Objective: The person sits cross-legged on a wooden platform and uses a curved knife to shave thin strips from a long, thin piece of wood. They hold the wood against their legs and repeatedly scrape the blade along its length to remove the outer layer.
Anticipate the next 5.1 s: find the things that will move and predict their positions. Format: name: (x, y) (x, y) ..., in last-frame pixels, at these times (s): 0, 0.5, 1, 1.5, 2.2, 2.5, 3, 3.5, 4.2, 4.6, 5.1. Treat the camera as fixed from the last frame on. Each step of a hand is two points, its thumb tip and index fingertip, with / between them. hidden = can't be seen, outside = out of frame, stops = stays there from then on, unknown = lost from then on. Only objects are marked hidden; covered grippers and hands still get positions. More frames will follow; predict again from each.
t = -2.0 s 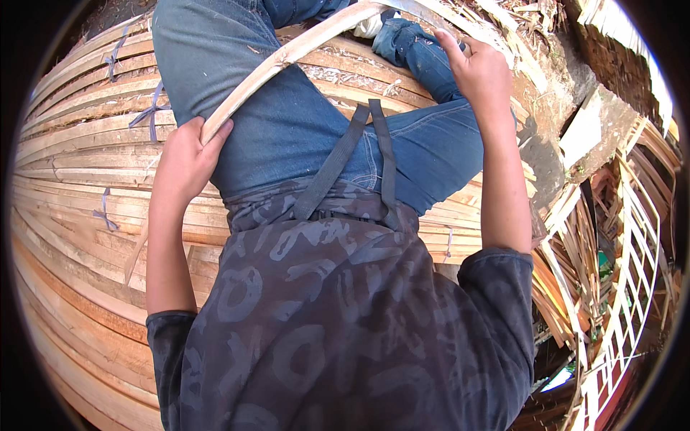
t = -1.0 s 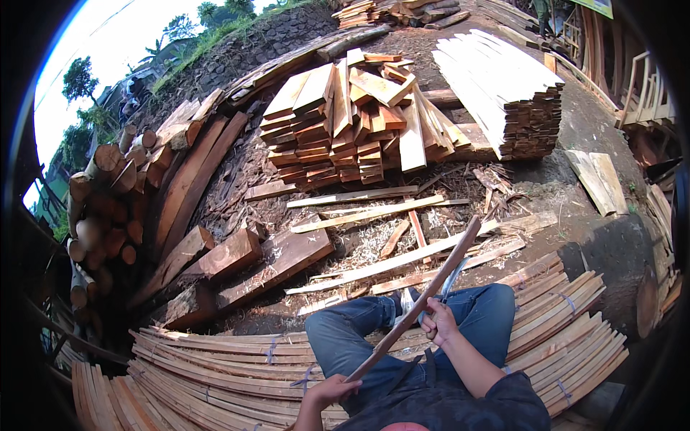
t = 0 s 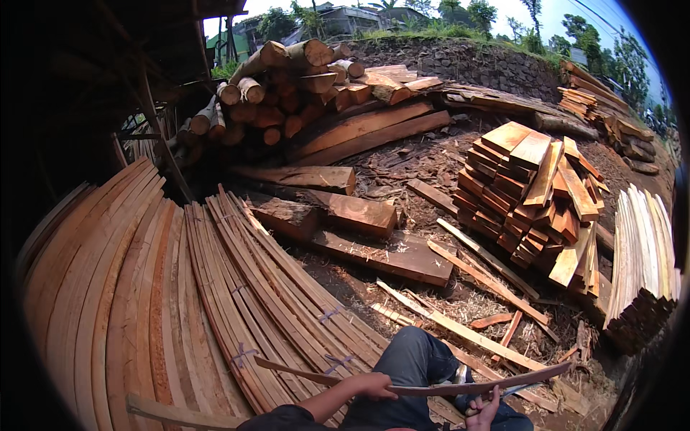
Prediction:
long thin wooden strip: (426, 391) (417, 383) (416, 381) (418, 385) (419, 383) (419, 386) (425, 383) (425, 386) (442, 383) (438, 383) (437, 380)
curved knife: (498, 394) (507, 392) (454, 381) (473, 379) (518, 364) (503, 372) (491, 361) (474, 373) (489, 377) (534, 352) outside
left hand: (395, 399)/(378, 397) (385, 392)/(361, 395) (381, 397)/(358, 405) (385, 397)/(360, 402) (389, 398)/(363, 403) (390, 398)/(364, 402) (397, 396)/(372, 401) (400, 397)/(377, 403) (411, 397)/(387, 404) (412, 397)/(391, 402) (412, 393)/(391, 400)
right hand: (498, 383)/(489, 386) (504, 394)/(486, 402) (457, 387)/(456, 400) (474, 383)/(482, 395) (512, 372)/(512, 390) (503, 376)/(508, 392) (489, 365)/(499, 377) (474, 378)/(490, 385) (486, 385)/(492, 400) (531, 366)/(529, 386) outside

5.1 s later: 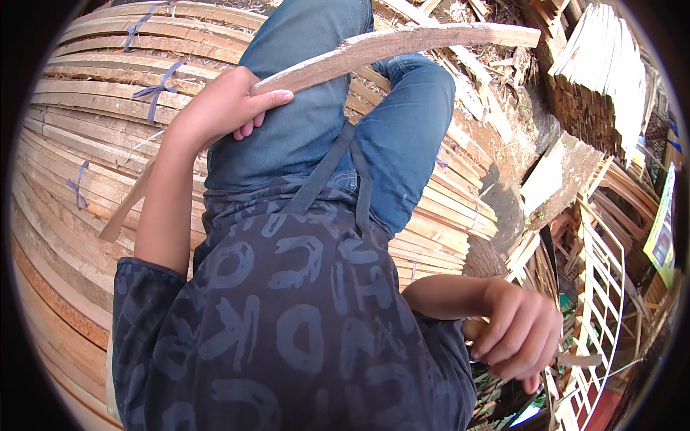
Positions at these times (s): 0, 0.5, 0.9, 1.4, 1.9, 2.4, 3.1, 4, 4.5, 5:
long thin wooden strip: (334, 62) (317, 53) (282, 54) (277, 50) (274, 49) (266, 53) (268, 51) (263, 52) (266, 47) (269, 51)
curved knife: (571, 360) (591, 311) (602, 265) (607, 202) (362, 33) (358, 22) (413, 39) (464, 39) (380, 24) (366, 32)
left hand: (287, 97)/(251, 123) (277, 94)/(244, 123) (244, 107)/(214, 143) (249, 96)/(214, 132) (246, 93)/(214, 129) (253, 86)/(219, 122) (259, 82)/(223, 118) (255, 83)/(223, 117) (259, 77)/(224, 115) (265, 76)/(228, 112)
right hand: (538, 363)/(511, 350) outside/(478, 429) outside/(477, 425) (595, 233)/(551, 242) (361, 54)/(377, 83) (350, 30)/(378, 40) (405, 50)/(417, 73) (458, 57)/(454, 87) (359, 15)/(384, 35) (339, 26)/(374, 39)

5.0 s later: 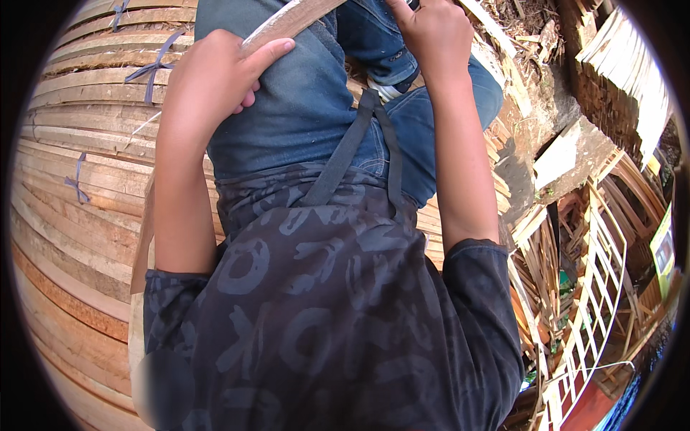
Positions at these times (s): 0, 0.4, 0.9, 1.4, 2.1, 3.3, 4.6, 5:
long thin wooden strip: (296, 15) (297, 18) (305, 38) (280, 56) (295, 42) (286, 40) (269, 92) (256, 81)
curved knife: (412, 3) (402, 4) (475, 68) (479, 45) (548, 61) (548, 106) (553, 112) (484, 101)
left hand: (291, 45)/(244, 86) (294, 47)/(245, 85) (245, 96)/(213, 117) (225, 100)/(203, 111) (238, 95)/(199, 111) (226, 101)/(191, 114) (173, 124)/(149, 134) (205, 124)/(168, 140)
right hand: outside/(419, 11) (386, 1)/(413, 20) (473, 79)/(450, 106) (469, 53)/(464, 79) (537, 70)/(521, 89) (542, 111)/(525, 128) (534, 124)/(536, 113) (480, 108)/(470, 121)

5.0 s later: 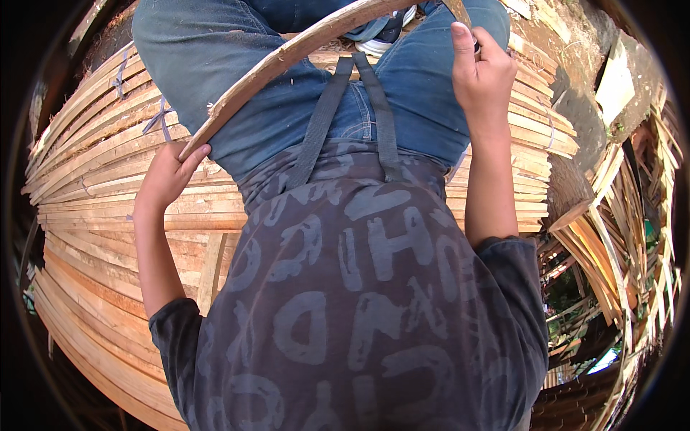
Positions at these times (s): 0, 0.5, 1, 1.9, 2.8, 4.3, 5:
long thin wooden strip: (239, 94) (242, 86) (247, 74) (257, 68) (261, 69) (266, 64) (267, 63)
curved knife: (460, 15) (462, 10) outside outside outside (592, 32) outside
left hand: (207, 146)/(187, 167) (215, 139)/(191, 163) (222, 133)/(200, 164) (227, 126)/(205, 156) (234, 124)/(208, 158) (233, 121)/(211, 156) (236, 118)/(210, 152)
right hand: (456, 24)/(463, 45) (448, 3)/(469, 28) outside outside/(493, 5) outside/(499, 1) (591, 50)/(584, 76) outside

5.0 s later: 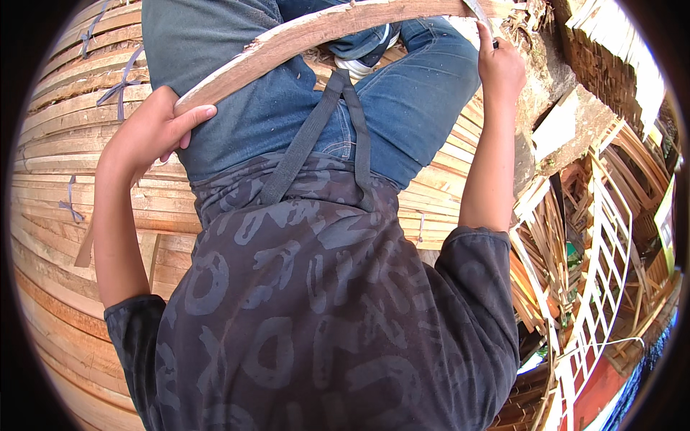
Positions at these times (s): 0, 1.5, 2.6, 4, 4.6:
long thin wooden strip: (262, 57) (255, 62) (244, 78) (250, 88) (253, 86)
curved knife: (482, 17) (535, 80) (439, 67) (434, 87) (484, 98)
left hand: (213, 109)/(174, 142) (206, 108)/(171, 130) (189, 136)/(160, 124) (159, 134)/(143, 131) (167, 130)/(152, 123)
right hand: (476, 25)/(492, 52) (531, 93)/(520, 115) (436, 82)/(450, 106) (434, 103)/(440, 127) (483, 111)/(479, 136)

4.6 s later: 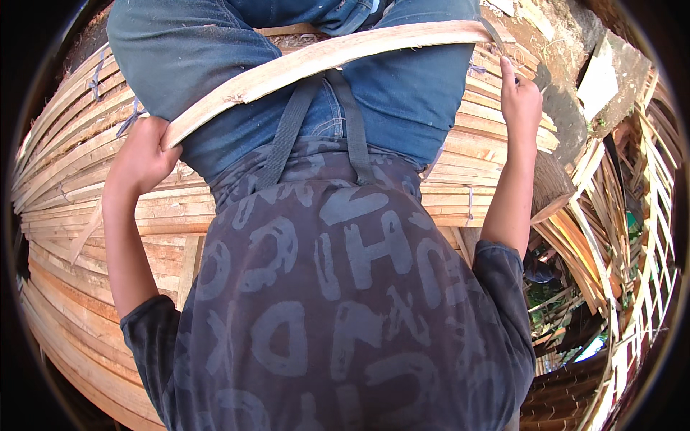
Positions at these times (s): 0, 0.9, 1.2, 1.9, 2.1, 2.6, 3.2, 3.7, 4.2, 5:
long thin wooden strip: (241, 88) (246, 79) (245, 90) (252, 83) (249, 86) (256, 77) (248, 88) (246, 85) (285, 66) (274, 73)
curved knife: (499, 44) (474, 42) (499, 42) (457, 48) (472, 47) (477, 40) (427, 46) (441, 54) (431, 54) (498, 63)
left hand: (171, 147)/(158, 145) (173, 146)/(160, 145) (171, 156)/(160, 153) (175, 139)/(159, 140) (174, 150)/(159, 149) (176, 142)/(162, 140) (175, 143)/(160, 142) (171, 145)/(154, 146) (198, 129)/(185, 132) (196, 133)/(186, 134)
right hand: (500, 58)/(507, 90) (477, 59)/(491, 90) (500, 56)/(508, 89) (458, 66)/(476, 91) (475, 62)/(491, 90) (479, 56)/(496, 87) (437, 62)/(462, 87) (446, 71)/(464, 93) (435, 64)/(454, 85) (501, 66)/(500, 93)

